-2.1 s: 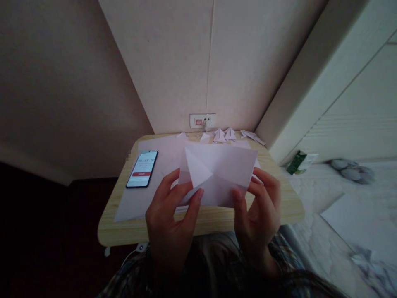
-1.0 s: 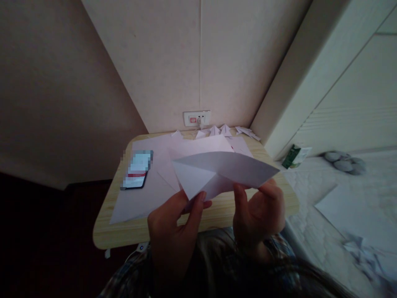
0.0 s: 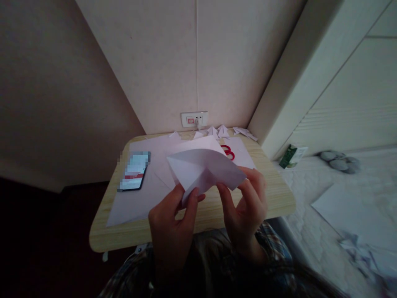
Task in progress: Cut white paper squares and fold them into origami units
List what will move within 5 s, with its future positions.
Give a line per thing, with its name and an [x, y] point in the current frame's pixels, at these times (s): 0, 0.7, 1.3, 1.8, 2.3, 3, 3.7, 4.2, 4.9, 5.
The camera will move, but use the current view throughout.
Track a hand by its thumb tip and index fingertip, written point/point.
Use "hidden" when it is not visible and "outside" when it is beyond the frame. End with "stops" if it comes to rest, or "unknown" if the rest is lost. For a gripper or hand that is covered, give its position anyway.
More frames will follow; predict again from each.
creased white paper square: [205, 170] [205, 167] [205, 167] [201, 172] [191, 170] [206, 166] [214, 160] [197, 166] [199, 194] [203, 182]
left hand: [195, 190]/[199, 189] [197, 194]/[207, 181] [193, 188]/[177, 160] [194, 183]/[186, 172] [185, 175]/[165, 160] [195, 181]/[179, 165] [195, 180]/[169, 155] [187, 176]/[171, 156] [185, 175]/[181, 158] [182, 175]/[168, 158]
right hand: [223, 180]/[219, 183] [219, 182]/[219, 182] [219, 176]/[212, 185] [217, 180]/[221, 160] [212, 209]/[238, 162] unknown

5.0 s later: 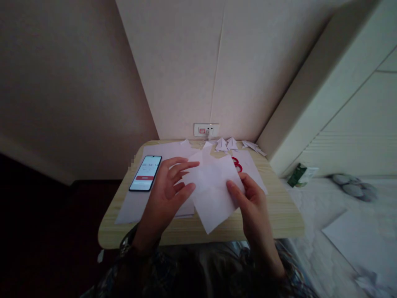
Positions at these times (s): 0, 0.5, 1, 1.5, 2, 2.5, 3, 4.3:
creased white paper square: [214, 190] [221, 178] [212, 187] [208, 189] [207, 188] [211, 192] [212, 194] [211, 209]
left hand: [196, 182]/[185, 165] [208, 192]/[193, 184] [203, 192]/[206, 193] [200, 193]/[202, 194] [197, 195]/[201, 192] [196, 198]/[206, 197] [206, 201]/[210, 194] [202, 191]/[208, 181]
right hand: [226, 180]/[224, 180] [241, 180]/[251, 179] [225, 191]/[238, 173] [218, 198]/[220, 173] [218, 198]/[204, 189] [219, 191]/[214, 189] [216, 195]/[215, 190] [215, 196]/[212, 203]

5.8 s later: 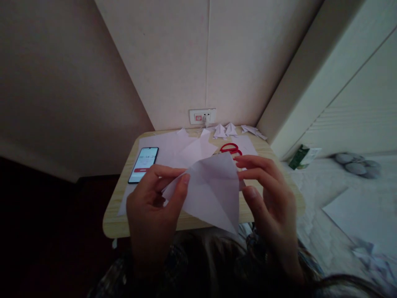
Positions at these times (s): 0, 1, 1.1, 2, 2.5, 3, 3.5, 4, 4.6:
creased white paper square: [208, 189] [210, 184] [211, 184] [213, 184] [216, 190] [224, 190] [228, 191] [218, 181] [209, 177]
left hand: [187, 176]/[185, 178] [185, 182]/[210, 171] [186, 181]/[210, 170] [189, 180]/[207, 167] [192, 185]/[218, 170] [201, 186]/[226, 171] [200, 187]/[229, 172] [196, 174]/[213, 163] [195, 173]/[209, 165]
right hand: [238, 183]/[231, 186] [226, 185]/[219, 182] [227, 185]/[220, 185] [227, 189]/[221, 182] [227, 186]/[219, 177] [234, 166]/[237, 180] [242, 161]/[239, 169] [238, 160]/[227, 166] [213, 180]/[211, 175]

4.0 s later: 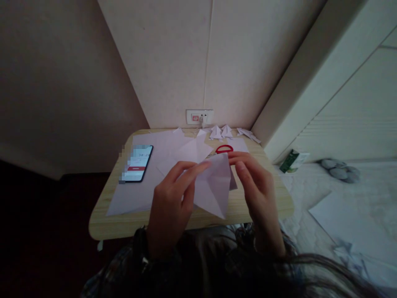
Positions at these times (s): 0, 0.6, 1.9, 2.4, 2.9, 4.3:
creased white paper square: [214, 182] [205, 177] [206, 189] [206, 189] [210, 186] [214, 205]
left hand: [192, 174]/[210, 163] [191, 173]/[206, 166] [198, 174]/[205, 173] [198, 174]/[206, 173] [211, 190]/[210, 173] [210, 196]/[214, 204]
right hand: [235, 162]/[224, 167] [209, 181]/[207, 176] [199, 197]/[206, 182] [201, 193]/[207, 185] [214, 184]/[217, 186] [215, 184]/[218, 191]

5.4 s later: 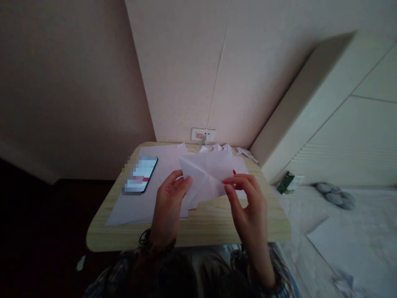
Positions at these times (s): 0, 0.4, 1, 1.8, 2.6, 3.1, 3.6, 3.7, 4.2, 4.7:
creased white paper square: [207, 176] [214, 169] [218, 180] [216, 184] [203, 177] [203, 168] [197, 174] [200, 175] [205, 177] [209, 180]
left hand: [196, 175]/[190, 173] [206, 180]/[199, 174] [209, 192]/[206, 191] [207, 195]/[205, 195] [200, 181]/[188, 172] [212, 196]/[210, 174] [198, 184]/[194, 179] [200, 186]/[196, 182] [205, 186]/[200, 184] [205, 185]/[202, 189]
right hand: [226, 183]/[227, 182] [209, 188]/[210, 185] [214, 187]/[214, 182] [214, 189]/[213, 184] [212, 198]/[214, 201] [206, 197]/[203, 179] [223, 186]/[226, 173] [222, 187]/[222, 180] [226, 188]/[223, 188] [221, 191]/[218, 192]

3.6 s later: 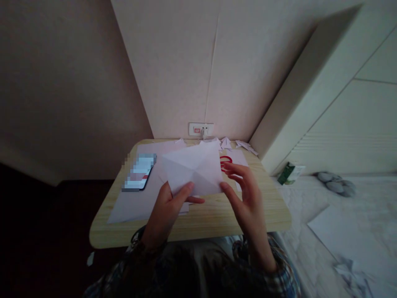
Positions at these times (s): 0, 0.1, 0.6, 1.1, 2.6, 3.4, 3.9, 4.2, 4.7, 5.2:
creased white paper square: [194, 169] [196, 170] [202, 172] [205, 175] [197, 171] [185, 176] [190, 168] [190, 172] [182, 174] [181, 178]
left hand: [195, 179]/[192, 175] [197, 181]/[193, 177] [202, 181]/[197, 179] [202, 180]/[199, 183] [203, 175]/[200, 177] [201, 181]/[192, 177] [199, 178]/[190, 177] [196, 178]/[191, 180] [202, 181]/[190, 176] [203, 185]/[188, 173]
right hand: [220, 180]/[223, 167] [219, 181]/[219, 174] [223, 181]/[220, 182] [218, 185]/[214, 186] [217, 193]/[206, 178] [213, 195]/[200, 178] [220, 186]/[214, 184] [220, 192]/[209, 188] [221, 196]/[201, 186] [222, 202]/[202, 184]

